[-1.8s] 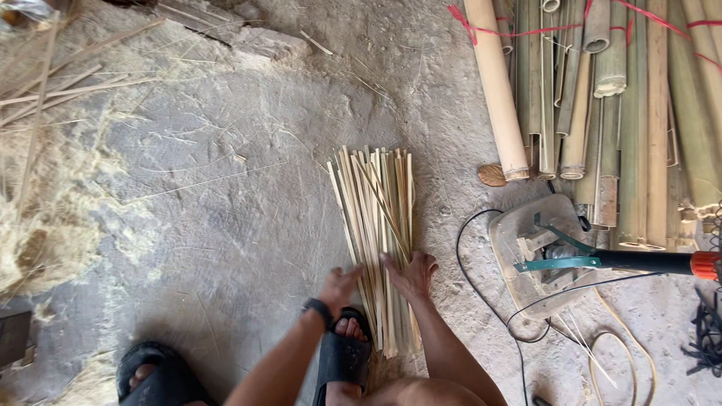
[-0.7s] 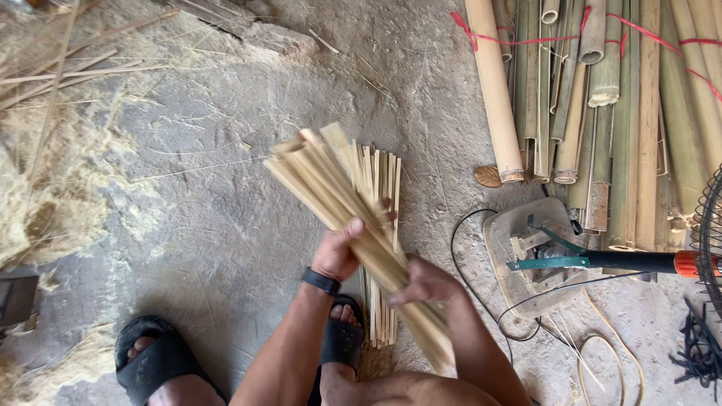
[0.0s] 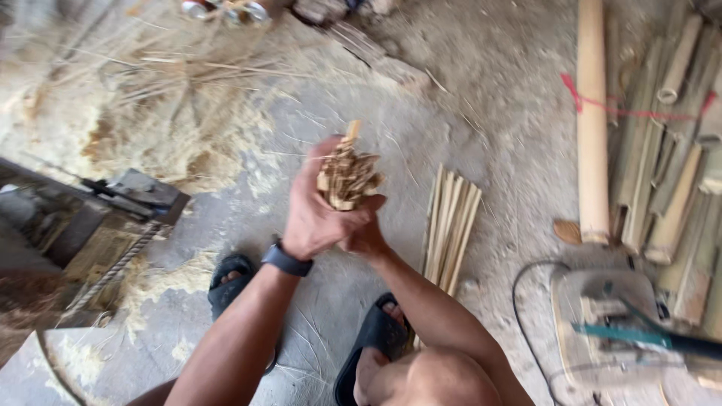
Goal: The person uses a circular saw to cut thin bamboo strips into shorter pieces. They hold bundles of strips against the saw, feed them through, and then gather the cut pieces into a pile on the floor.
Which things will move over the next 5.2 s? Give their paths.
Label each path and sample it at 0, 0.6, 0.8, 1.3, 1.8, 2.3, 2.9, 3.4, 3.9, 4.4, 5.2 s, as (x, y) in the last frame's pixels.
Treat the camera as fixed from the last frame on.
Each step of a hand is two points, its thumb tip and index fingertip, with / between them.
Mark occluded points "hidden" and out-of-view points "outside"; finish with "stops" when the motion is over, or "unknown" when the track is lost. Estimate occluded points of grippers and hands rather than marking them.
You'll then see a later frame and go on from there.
bundle of thin bamboo strips: (347, 186) (286, 186) (295, 184) (199, 205) (246, 250) (233, 264) (211, 265) (201, 261) (218, 268) (235, 263) (214, 267)
single thin bamboo strip: hidden hidden (428, 252) (364, 166) (302, 203) (237, 241) (238, 233) (218, 222) hidden hidden (256, 232)
left hand: (377, 206)/(349, 147) (299, 166)/(284, 154) (311, 171)/(297, 150) (220, 184)/(216, 175) (177, 220)/(182, 205) (185, 234)/(197, 230) (170, 235)/(171, 229) (159, 243)/(164, 219) (181, 243)/(183, 234) (181, 236)/(192, 231) (169, 234)/(171, 232)
right hand: (319, 233)/(329, 190) (404, 247)/(409, 249) (421, 269)/(429, 275) (377, 205)/(386, 195) (284, 279)/(284, 246) (224, 242)/(229, 237) (217, 231)/(215, 228) (188, 215)/(190, 212) (166, 213)/(172, 214) (206, 229)/(207, 229) (199, 221)/(197, 216)

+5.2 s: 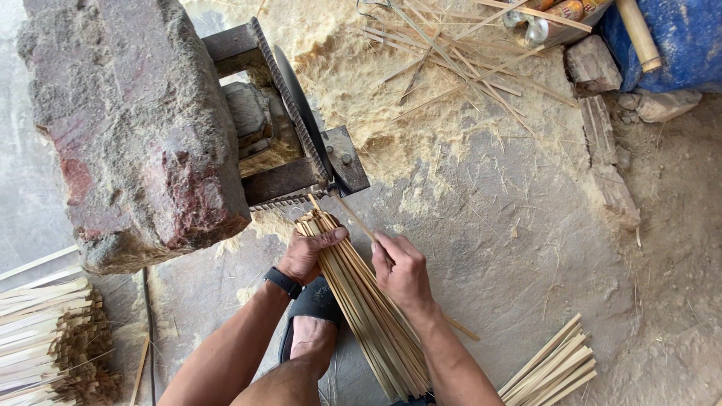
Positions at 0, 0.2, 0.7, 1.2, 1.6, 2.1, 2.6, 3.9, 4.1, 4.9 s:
single thin bamboo strip: hidden hidden hidden hidden hidden hidden (378, 247) (421, 254) stops
right hand: (377, 245)/(376, 235) (363, 223)/(362, 221) (371, 241)/(375, 234) (377, 245)/(377, 239) (350, 208)/(351, 205) (371, 244)/(370, 240) (362, 221)/(362, 216) (371, 247)/(369, 242) (358, 220)/(358, 214) (377, 251)/(376, 241)

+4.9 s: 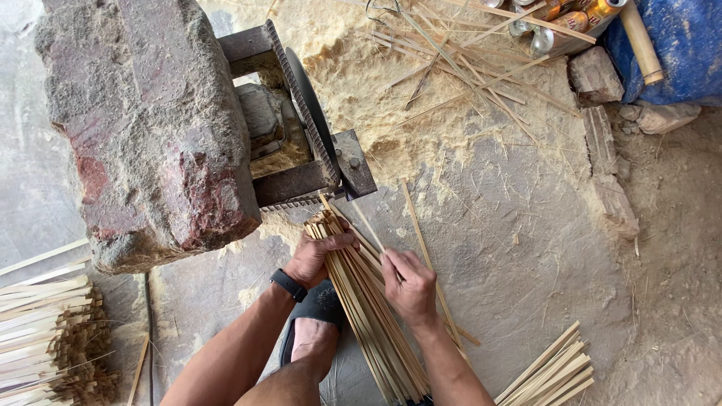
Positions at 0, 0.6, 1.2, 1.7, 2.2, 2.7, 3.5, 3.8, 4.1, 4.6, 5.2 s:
left hand: (346, 240)/(347, 224) (344, 240)/(345, 227) (322, 253)/(328, 230) (342, 240)/(346, 230) (348, 234)/(348, 229) (346, 239)/(350, 228) (350, 235)/(351, 226) (346, 238)/(348, 223) (344, 239)/(349, 228) (348, 238)/(349, 224) (354, 243)/(356, 232)
right hand: (384, 256)/(382, 247) (379, 239)/(381, 230) (378, 266)/(381, 266) (380, 249)/(379, 237) (385, 256)/(386, 241) (374, 239)/(373, 231) (378, 250)/(382, 241) (374, 244)/(373, 238) (361, 218)/(360, 212) (368, 229)/(367, 224) (376, 260)/(377, 249)

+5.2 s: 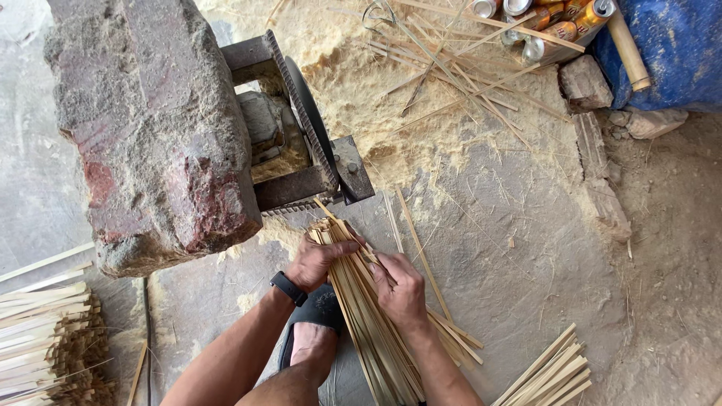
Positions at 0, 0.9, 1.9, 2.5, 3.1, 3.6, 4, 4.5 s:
right hand: (375, 263)/(375, 252) (393, 267)/(389, 259) (398, 258)/(389, 261) (369, 270)/(370, 262) (371, 237)/(368, 236) (373, 248)/(376, 240) (370, 237)/(367, 232) (365, 229)/(360, 230)

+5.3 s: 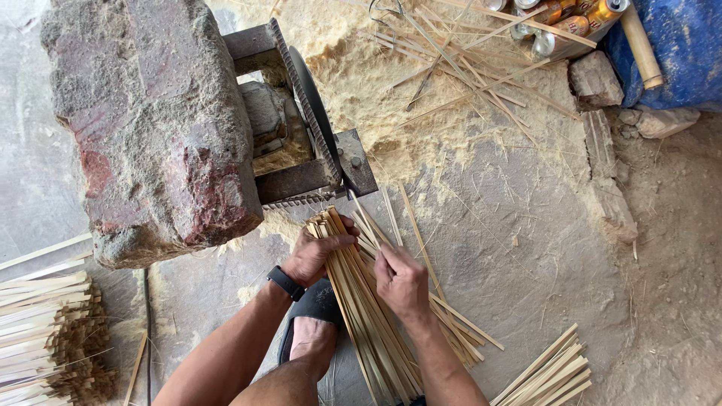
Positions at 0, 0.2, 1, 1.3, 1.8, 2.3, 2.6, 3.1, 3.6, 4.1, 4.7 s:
bundle of thin bamboo strips: (361, 301) (361, 301) (360, 301) (357, 298) (350, 300) (345, 299) (360, 293) (359, 297) (360, 297) (359, 296) (363, 302)
left hand: (349, 239)/(348, 225) (348, 240)/(348, 228) (348, 238)/(351, 224) (340, 235)/(341, 221) (323, 245)/(325, 234) (329, 245)/(333, 235) (343, 243)/(346, 208) (344, 232)/(346, 219) (350, 227)/(351, 220) (344, 234)/(347, 224) (350, 239)/(351, 225)
right hand: (378, 253)/(376, 246) (370, 229)/(369, 222) (379, 249)/(378, 241) (375, 237)/(375, 229) (391, 249)/(385, 246) (353, 275)/(353, 269) (389, 264)/(387, 250) (366, 226)/(365, 224) (379, 268)/(380, 256) (360, 212)/(358, 215) (369, 265)/(368, 267)

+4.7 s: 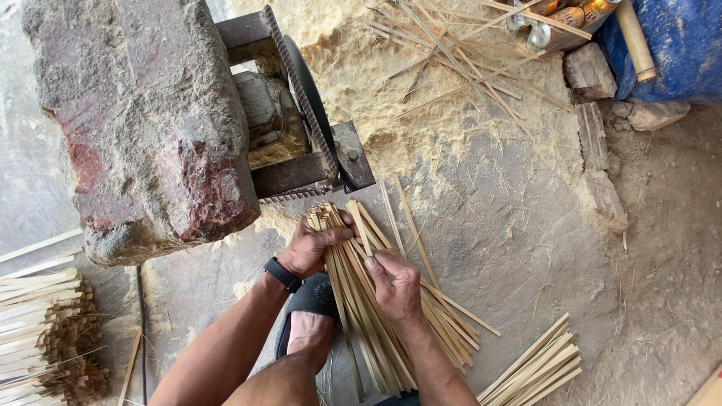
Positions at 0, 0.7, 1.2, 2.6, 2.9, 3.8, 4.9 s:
left hand: (348, 234)/(348, 219) (341, 226)/(341, 215) (327, 235)/(336, 218) (346, 225)/(348, 218) (352, 228)/(354, 216) (328, 235)/(334, 228) (346, 225)/(349, 215)
right hand: (367, 259)/(366, 261) (366, 257)/(367, 254) (365, 216)/(362, 215) (378, 239)/(381, 231) (374, 246)/(370, 245) (410, 263)/(407, 271) (369, 217)/(369, 210)

